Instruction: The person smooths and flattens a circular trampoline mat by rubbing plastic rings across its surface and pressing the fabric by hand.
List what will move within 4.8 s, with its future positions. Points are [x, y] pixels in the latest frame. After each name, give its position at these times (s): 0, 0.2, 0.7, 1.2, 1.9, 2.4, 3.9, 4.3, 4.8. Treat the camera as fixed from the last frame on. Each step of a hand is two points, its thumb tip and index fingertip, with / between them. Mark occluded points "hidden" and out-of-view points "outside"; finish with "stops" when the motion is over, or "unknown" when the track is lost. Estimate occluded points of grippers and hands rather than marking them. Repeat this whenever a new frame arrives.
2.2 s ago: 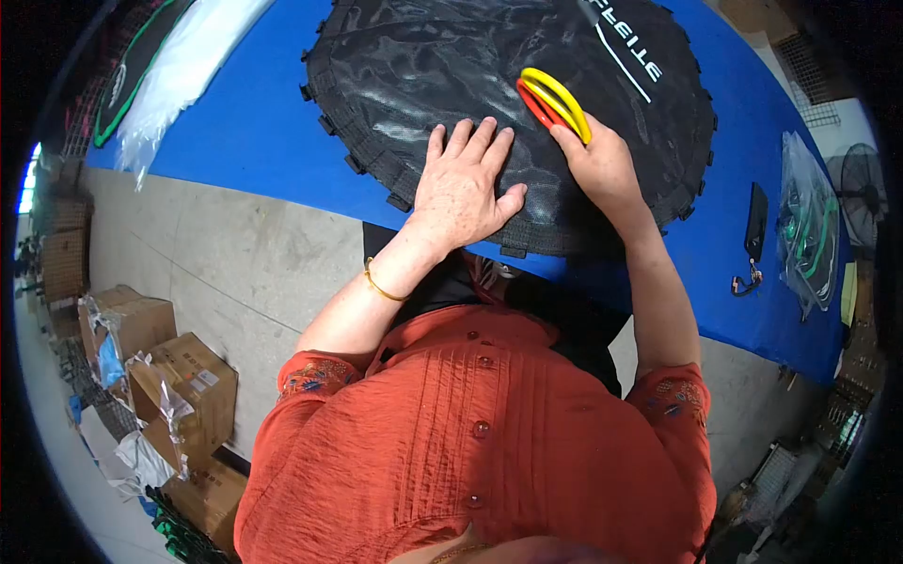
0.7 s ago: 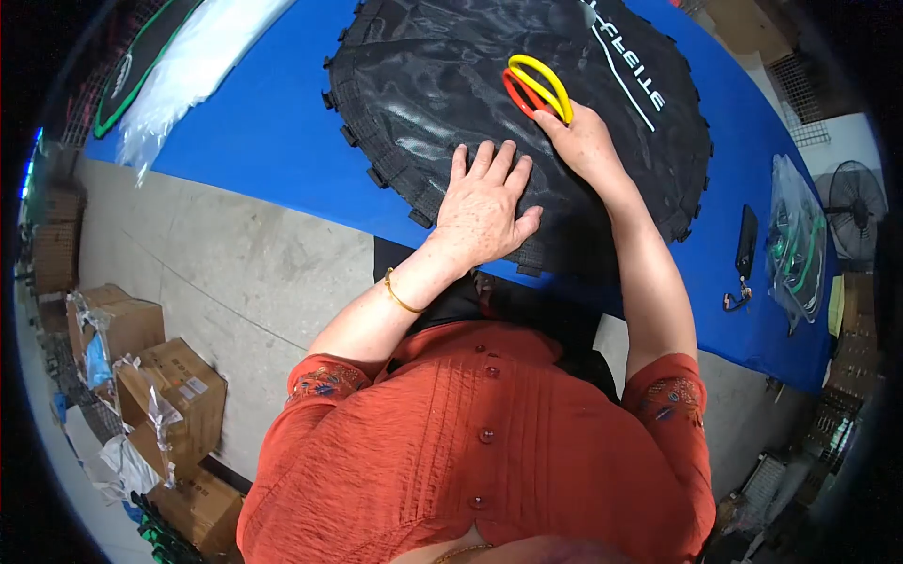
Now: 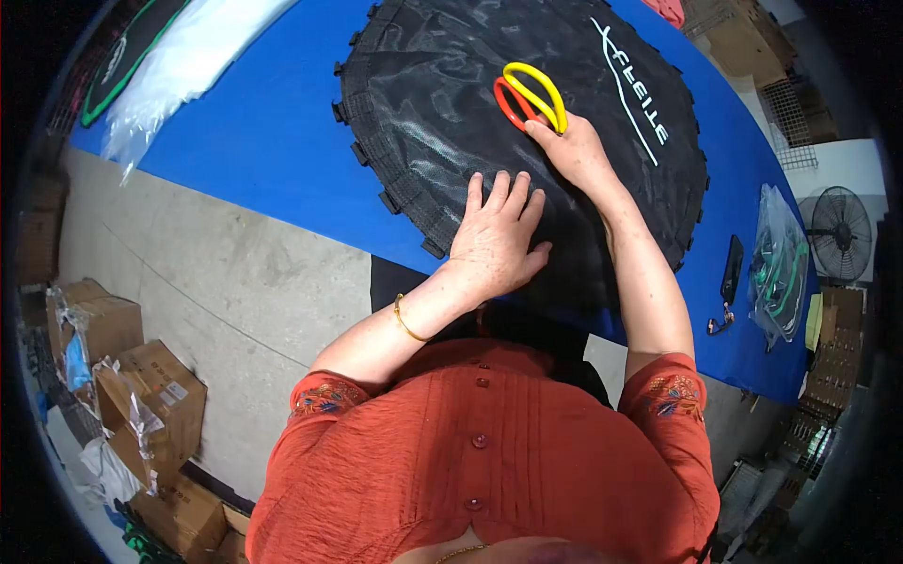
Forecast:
red and yellow plastic rings (scissor handles): [532, 99] [505, 82] [512, 64] [574, 107] [601, 113] stops
left hand: [543, 246]/[538, 191] [543, 246]/[538, 193] [543, 246]/[539, 192] [545, 244]/[543, 193] [654, 354]/[643, 347] [691, 532]/[675, 507] [693, 521]/[696, 501] [696, 523]/[702, 504] [698, 527]/[709, 507]
right hand: [528, 124]/[536, 122] [505, 108]/[514, 102] [510, 85]/[517, 82] [595, 128]/[600, 115] [617, 138]/[623, 123] stops

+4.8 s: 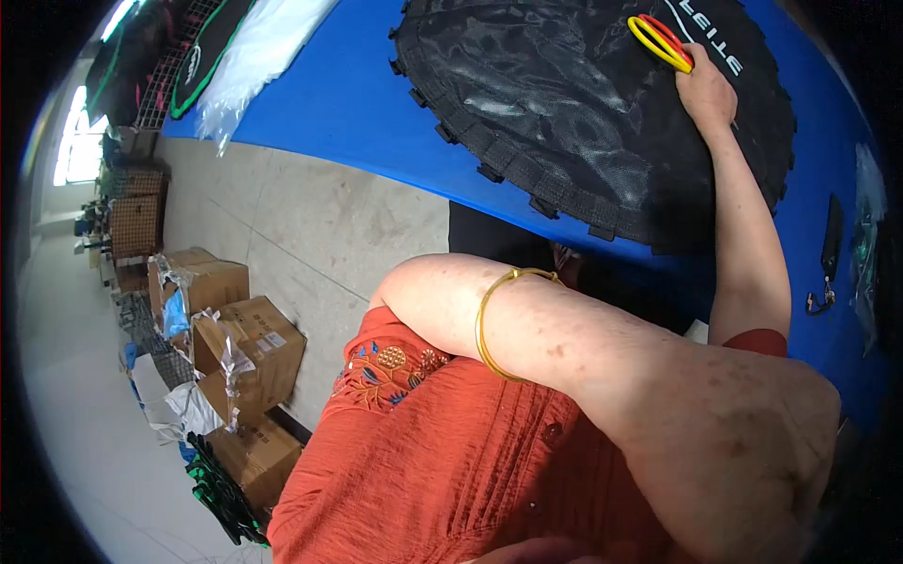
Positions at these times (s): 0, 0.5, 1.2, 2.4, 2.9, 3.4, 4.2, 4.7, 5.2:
left hand: [728, 559]/[753, 533] [829, 477]/[828, 467] [448, 44]/[424, 25] [446, 53]/[424, 32] stops

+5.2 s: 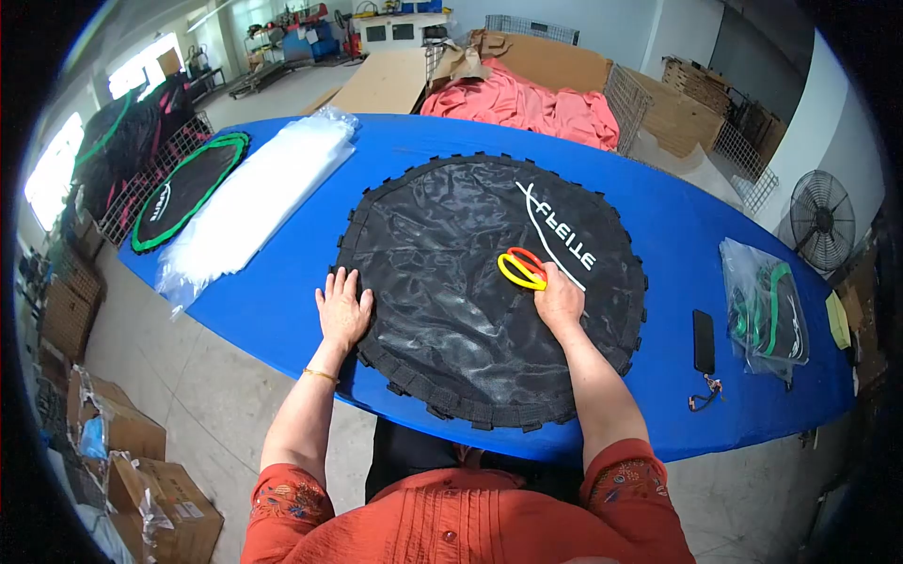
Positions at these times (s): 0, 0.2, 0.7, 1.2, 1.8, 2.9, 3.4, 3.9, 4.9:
red and yellow plastic rings (scissor handles): [523, 269] [524, 270] [523, 269] [524, 269] [524, 268] [523, 268] [523, 267] [524, 268] [541, 256]

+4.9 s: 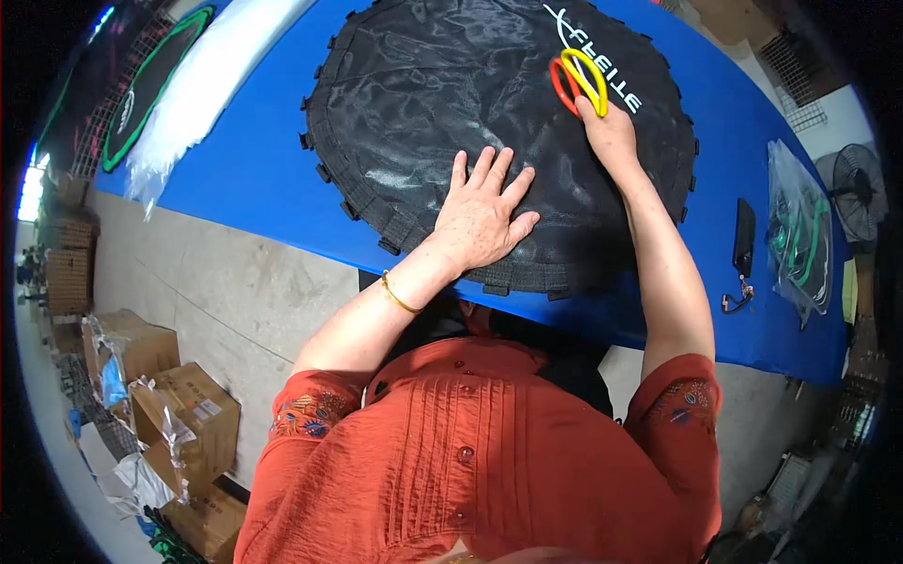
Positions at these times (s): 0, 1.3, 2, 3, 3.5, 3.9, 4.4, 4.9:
red and yellow plastic rings (scissor handles): [578, 83] [566, 111] [547, 137] [528, 139] [517, 108] [505, 104] [494, 99] [486, 108]
right hand: [574, 100]/[582, 103] [559, 137]/[572, 133] [544, 162]/[555, 154] [527, 163]/[533, 154] [514, 136]/[524, 126] [506, 131]/[515, 120] [494, 127]/[503, 115] [492, 129]/[500, 117]

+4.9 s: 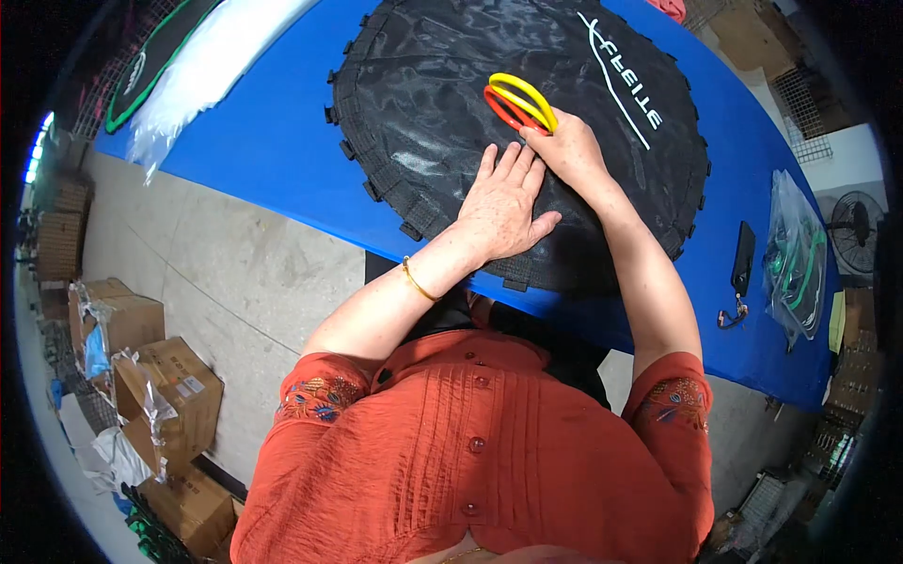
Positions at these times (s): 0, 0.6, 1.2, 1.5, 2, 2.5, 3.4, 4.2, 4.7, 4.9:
red and yellow plastic rings (scissor handles): [521, 106] [550, 84] [527, 83] [522, 83] [528, 81] [538, 90] [537, 112] [540, 120] [544, 125] [547, 130]
left hand: [554, 215]/[538, 155] [543, 174]/[532, 152] [532, 165]/[521, 129] [531, 165]/[519, 128] [530, 165]/[518, 127] [531, 165]/[520, 131] [522, 159]/[517, 139] stops
right hand: [525, 128]/[532, 116] [546, 111]/[554, 103] [528, 107]/[536, 98] [525, 105]/[532, 96] [525, 106]/[532, 98] [536, 111]/[545, 104] [536, 135]/[543, 126] [538, 144]/[545, 135] [541, 150]/[548, 140] [541, 152]/[553, 143]

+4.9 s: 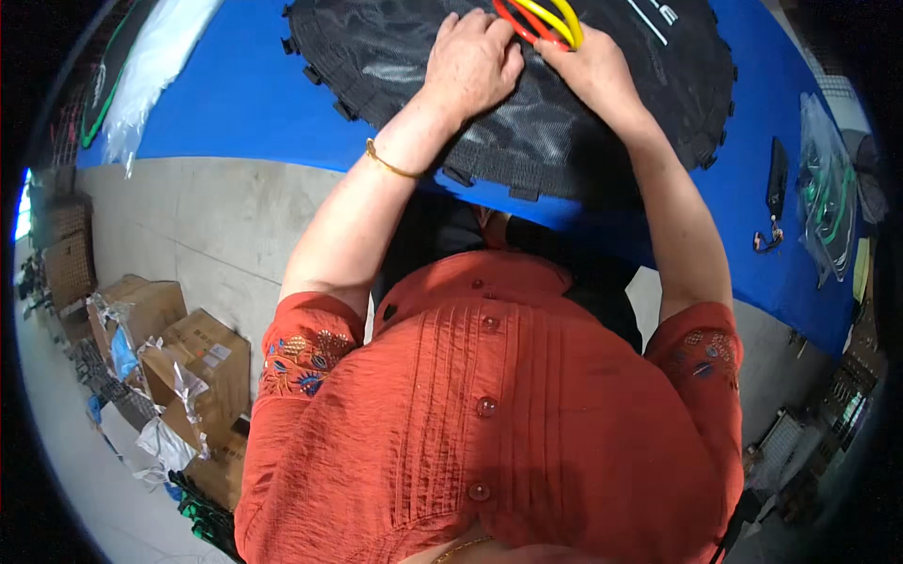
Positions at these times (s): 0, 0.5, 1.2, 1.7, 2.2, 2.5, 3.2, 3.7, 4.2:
red and yellow plastic rings (scissor handles): [542, 20] [568, 45] [541, 5] [538, 12] [549, 21] [553, 28] [532, 34] [507, 36] [504, 24]
left hand: [515, 47]/[510, 31] [515, 46]/[511, 37] [514, 47]/[516, 29] [514, 48]/[511, 30] [509, 47]/[503, 31] [502, 45]/[500, 31] [474, 39]/[464, 23] [455, 40]/[454, 22] [456, 39]/[453, 28]
right hand: [538, 43]/[551, 35] [538, 37]/[541, 29] [534, 28]/[547, 19] [536, 37]/[545, 28] [549, 49]/[558, 42] [553, 54]/[562, 47] [532, 62]/[542, 53] [512, 62]/[522, 54] [507, 53]/[521, 47]

